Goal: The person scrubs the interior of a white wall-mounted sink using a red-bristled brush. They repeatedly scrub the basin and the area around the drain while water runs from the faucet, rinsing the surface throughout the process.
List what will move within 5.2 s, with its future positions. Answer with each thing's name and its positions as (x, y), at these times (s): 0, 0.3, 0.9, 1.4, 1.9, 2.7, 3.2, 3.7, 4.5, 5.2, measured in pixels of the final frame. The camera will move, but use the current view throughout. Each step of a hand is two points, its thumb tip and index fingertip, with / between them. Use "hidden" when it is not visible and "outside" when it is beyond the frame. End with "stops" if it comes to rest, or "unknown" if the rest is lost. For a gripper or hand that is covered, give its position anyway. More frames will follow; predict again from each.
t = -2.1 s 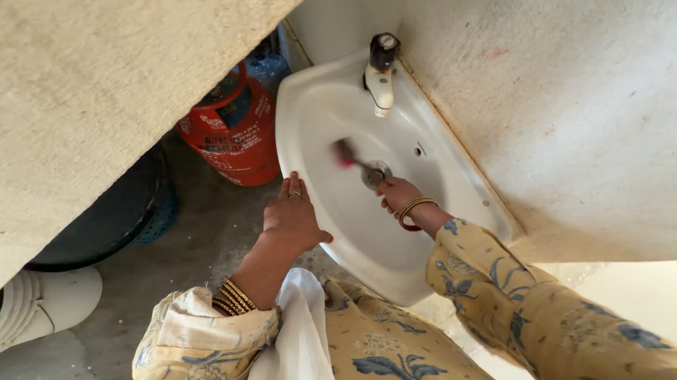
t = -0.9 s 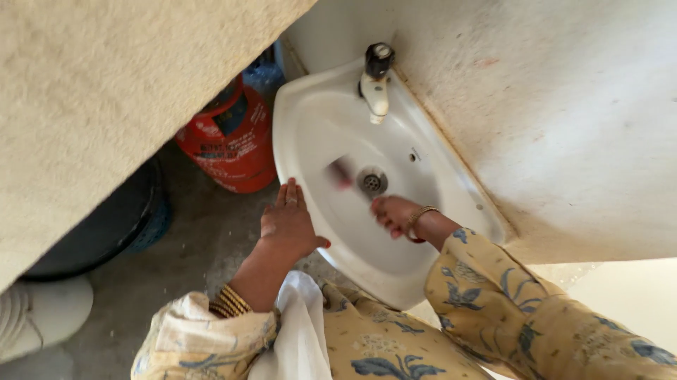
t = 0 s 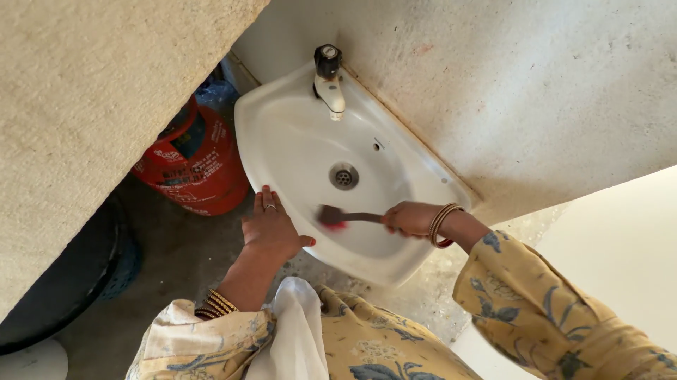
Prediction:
brown scrub brush with red bristles: (354, 216) (358, 224) (365, 225) (374, 212) (367, 180) (314, 183) (349, 156) (322, 176) (350, 160) (354, 160)
right hand: (389, 222)/(396, 236) (399, 231)/(409, 244) (400, 233)/(412, 247) (405, 217)/(412, 227) (383, 195)/(390, 204) (346, 203)/(349, 212) (363, 175)/(363, 186) (351, 187)/(357, 200) (367, 184)/(365, 192) (368, 186)/(367, 193)

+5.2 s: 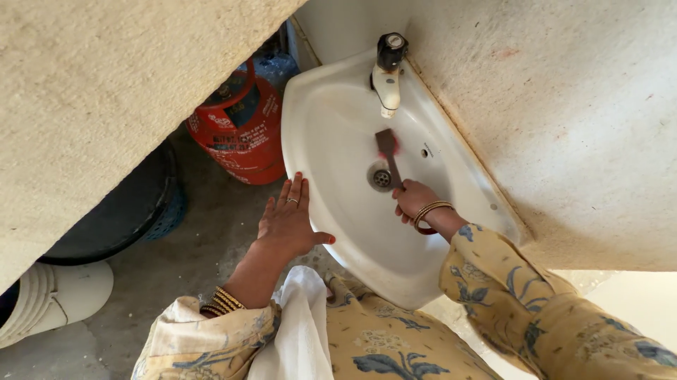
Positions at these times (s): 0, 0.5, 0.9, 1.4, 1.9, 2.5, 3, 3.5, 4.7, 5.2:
brown scrub brush with red bristles: (390, 160) (358, 182) (355, 185) (393, 163) (351, 187) (386, 165) (344, 185) (386, 177) (371, 186) (360, 185)
right hand: (399, 191)/(396, 197) (386, 193)/(393, 213) (389, 198)/(399, 216) (404, 181)/(408, 190) (379, 213)/(376, 215) (384, 193)/(377, 191) (375, 217)/(363, 223) (409, 194)/(404, 197) (406, 222)/(398, 220) (403, 207)/(398, 216)

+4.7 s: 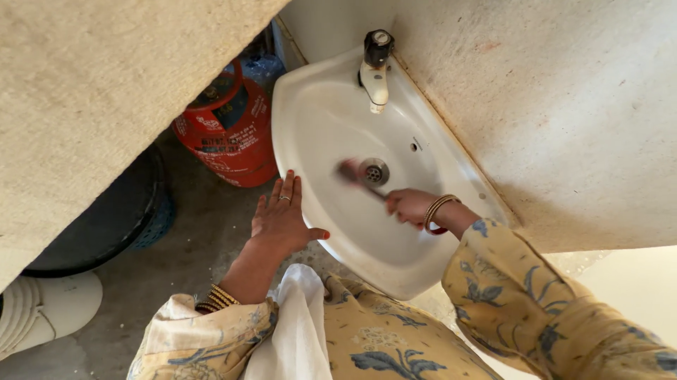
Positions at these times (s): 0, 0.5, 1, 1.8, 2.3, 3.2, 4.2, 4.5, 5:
brown scrub brush with red bristles: (364, 183) (354, 183) (388, 171) (345, 185) (382, 166) (350, 180) (349, 176) (367, 163) (340, 185)
right hand: (400, 217)/(392, 215) (396, 202)/(391, 211) (402, 196)/(402, 200) (387, 207)/(390, 219) (403, 184)/(411, 185) (378, 198)/(378, 213) (377, 204)/(374, 211) (385, 189)/(379, 196) (378, 213)/(378, 221)

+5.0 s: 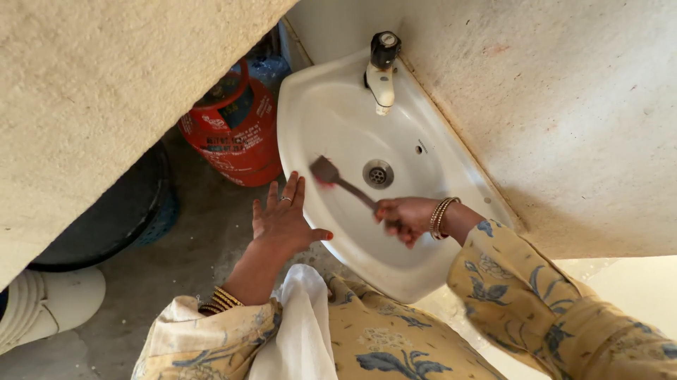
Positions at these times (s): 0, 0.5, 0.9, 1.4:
brown scrub brush with red bristles: (345, 185) (386, 163) (372, 180) (344, 180)
right hand: (382, 214)/(382, 223) (402, 196)/(399, 199) (398, 216)/(391, 210) (381, 204)/(385, 218)

